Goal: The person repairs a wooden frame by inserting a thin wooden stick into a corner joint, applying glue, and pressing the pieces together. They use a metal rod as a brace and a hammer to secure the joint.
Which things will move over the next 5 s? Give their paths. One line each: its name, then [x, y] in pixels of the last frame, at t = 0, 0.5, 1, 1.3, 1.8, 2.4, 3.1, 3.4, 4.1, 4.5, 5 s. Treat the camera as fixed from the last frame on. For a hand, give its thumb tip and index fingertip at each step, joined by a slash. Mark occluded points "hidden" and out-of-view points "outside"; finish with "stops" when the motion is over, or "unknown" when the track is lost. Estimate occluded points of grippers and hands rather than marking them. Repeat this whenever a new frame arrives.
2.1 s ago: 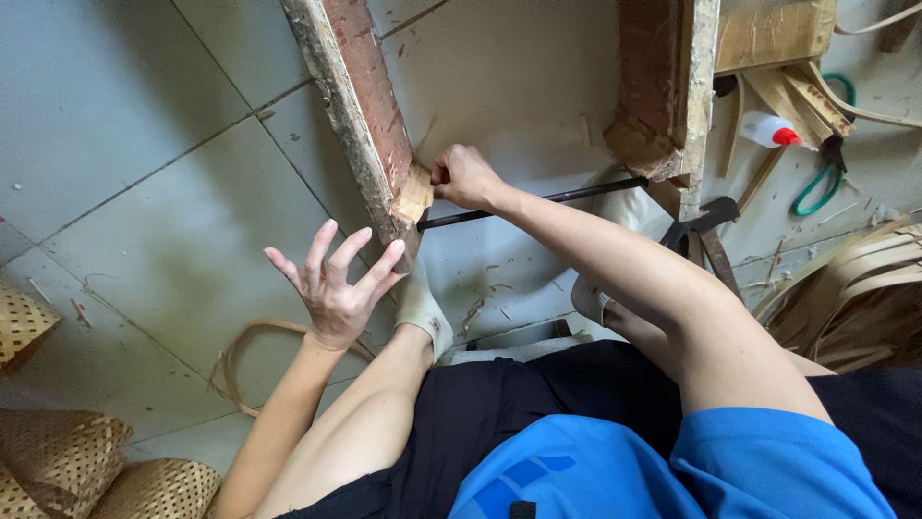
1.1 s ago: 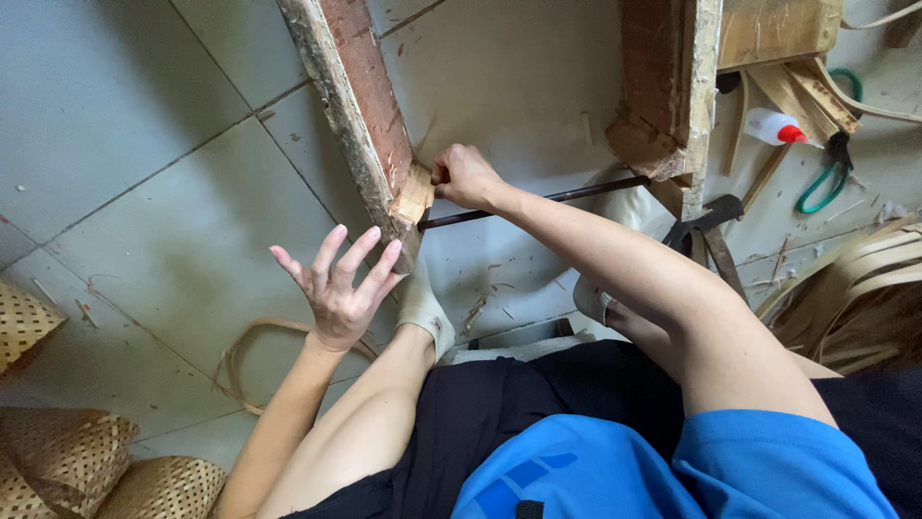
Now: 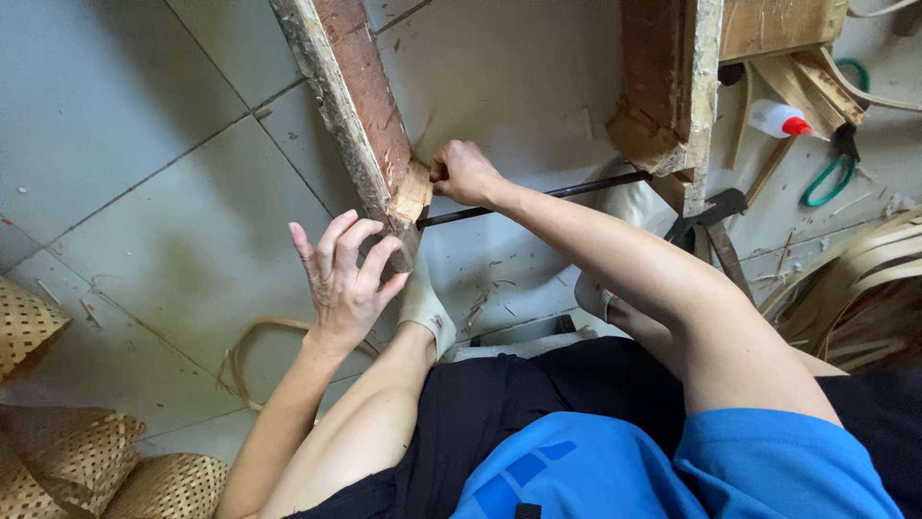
left hand: [400, 273]/[395, 246] [405, 270]/[402, 238] [403, 245]/[401, 219] [405, 246]/[403, 221] [406, 253]/[402, 222] [407, 252]/[402, 224] [406, 249]/[402, 218] [410, 251]/[407, 224] [399, 264]/[396, 239] [401, 266]/[394, 247] [401, 271]/[396, 247]
right hand: [436, 186]/[442, 180] [438, 185]/[442, 179] [434, 186]/[438, 179] [434, 187]/[439, 179] [431, 188]/[436, 179] [434, 196]/[439, 193] [437, 200]/[443, 201] stops

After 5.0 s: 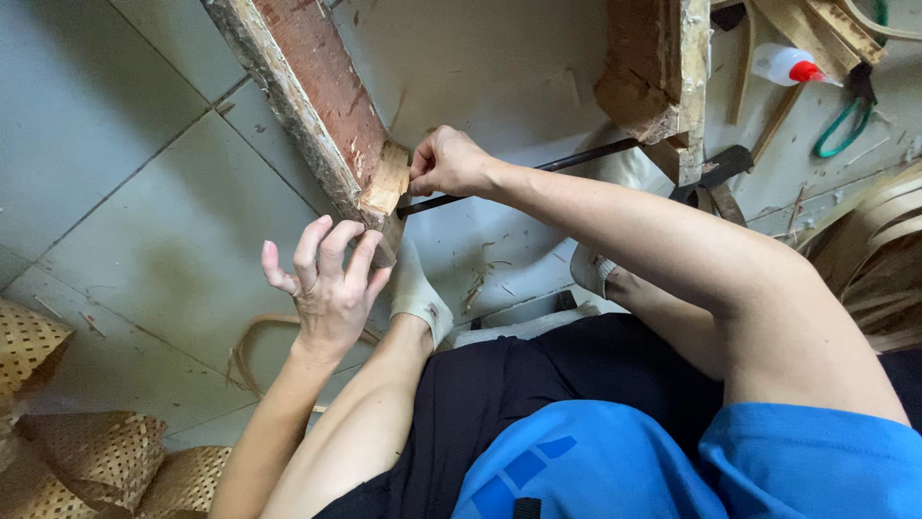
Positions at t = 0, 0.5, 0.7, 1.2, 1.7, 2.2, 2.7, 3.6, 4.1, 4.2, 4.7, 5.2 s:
thin wooden stick: [408, 193] [421, 164] [450, 172] [588, 208] [597, 256] [610, 230] [644, 204] [652, 195] stops
white glue bottle with red cap: [785, 65] [785, 65] [785, 65] [785, 65] [785, 65] [785, 65] [785, 65] outside [453, 227] [447, 221] [433, 221] [429, 223]
left hand: [383, 265]/[373, 241] [383, 267]/[372, 238] [383, 265]/[373, 238] [381, 260]/[373, 234] [380, 262]/[369, 233] [379, 263]/[367, 237] [369, 266]/[353, 249] [386, 265]/[370, 235] stops
right hand: [417, 188]/[424, 184] [437, 162]/[442, 157] [440, 138]/[448, 136] [606, 202]/[611, 190] [615, 255]/[616, 241] [630, 238]/[631, 228] [649, 211]/[653, 203] [877, 117]/[916, 75] [471, 245]/[437, 211] [462, 242]/[430, 208] [448, 240]/[413, 207] [458, 229]/[409, 205]

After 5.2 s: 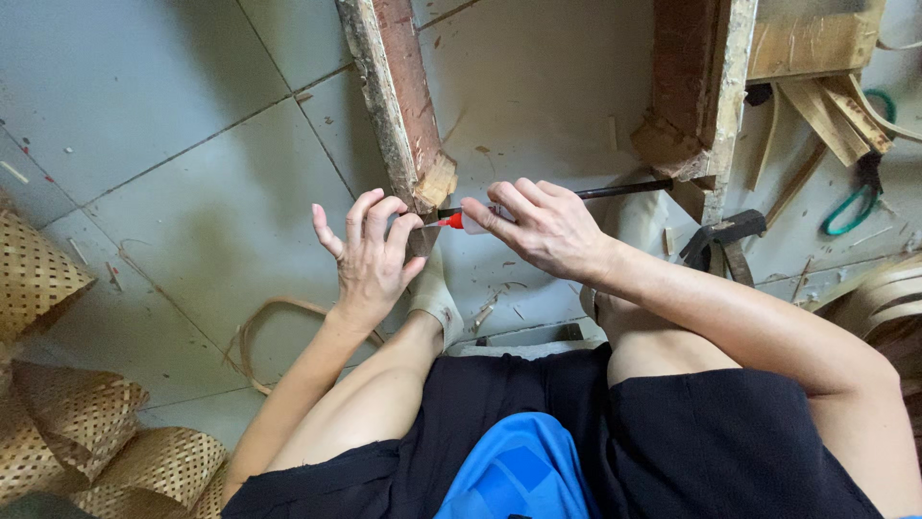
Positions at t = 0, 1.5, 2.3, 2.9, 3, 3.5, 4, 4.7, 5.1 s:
thin wooden stick: [668, 241] [668, 241] [668, 241] [563, 226] [544, 224] [445, 210] [426, 216] stops
white glue bottle with red cap: [477, 219] [837, 162] [801, 161] [813, 172] stops
right hand: [502, 229]/[466, 198] [810, 160]/[865, 144] [776, 168]/[824, 148] [650, 240]/[662, 236] [662, 246]/[670, 244] [478, 218]/[457, 206] [460, 229]/[434, 212] stops

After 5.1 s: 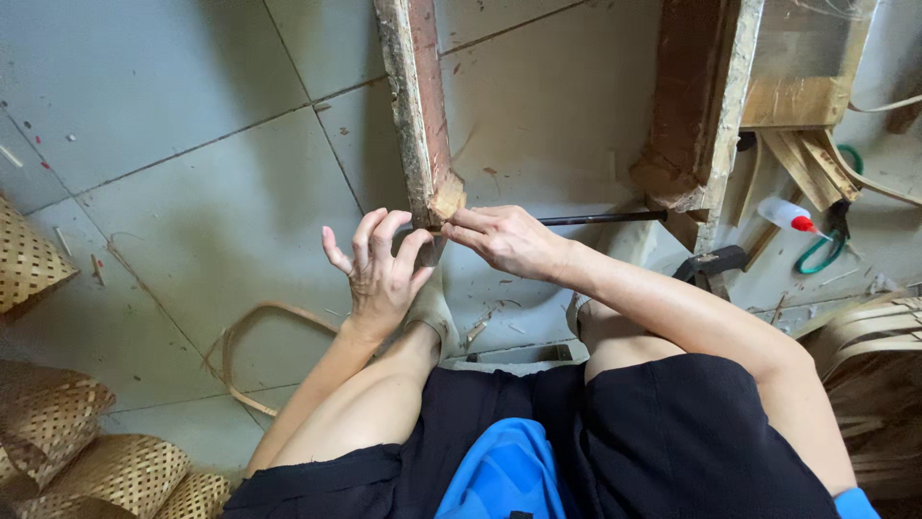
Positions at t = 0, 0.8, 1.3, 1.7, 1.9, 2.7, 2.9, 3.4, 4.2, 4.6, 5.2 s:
right hand: [471, 245]/[446, 227] [459, 252]/[451, 242] [461, 252]/[461, 244] [463, 250]/[462, 240] [462, 248]/[463, 239] [487, 219]/[478, 209] [589, 153]/[562, 152] [606, 151]/[609, 138] [603, 139]/[600, 115] [645, 207]/[672, 197] [904, 23]/outside

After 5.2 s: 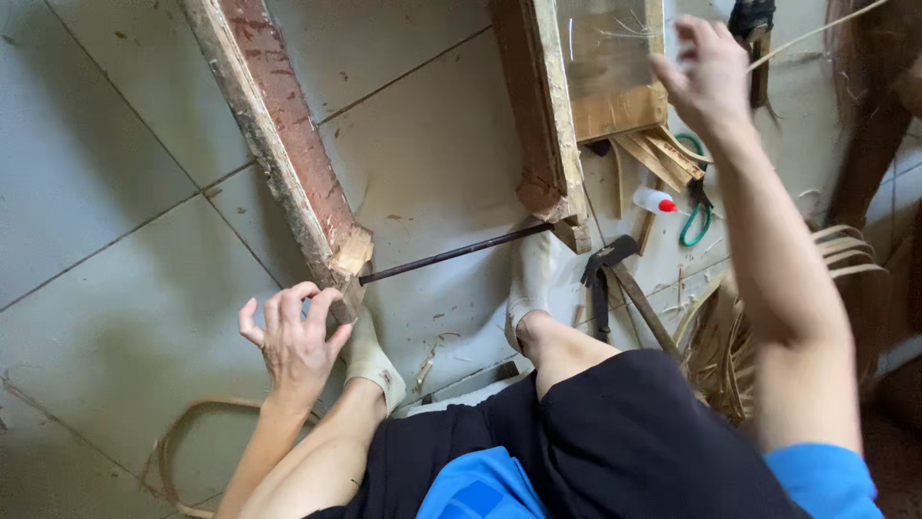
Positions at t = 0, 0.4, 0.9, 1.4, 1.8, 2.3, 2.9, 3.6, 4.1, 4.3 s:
small rectangular wooden panel: [612, 55] [617, 55] [686, 50] [449, 330] [419, 297] [402, 290] [409, 273] [405, 264] stops
left hand: [348, 327]/[334, 294] [344, 325]/[331, 295] [343, 323]/[330, 292] [352, 317]/[337, 290] [349, 320]/[336, 289] [330, 309]/[331, 292] [334, 306]/[329, 294] [331, 307]/[328, 297] [361, 326]/[296, 263] [371, 293]/[318, 254]
right hand: [657, 61]/[679, 26] [620, 33]/[631, 18] [654, 179]/[674, 130] [529, 334]/[490, 314] [498, 304]/[451, 279] [472, 290]/[435, 272] [472, 276]/[431, 258] [453, 266]/[409, 248] [437, 257]/[400, 246] [440, 259]/[401, 248]

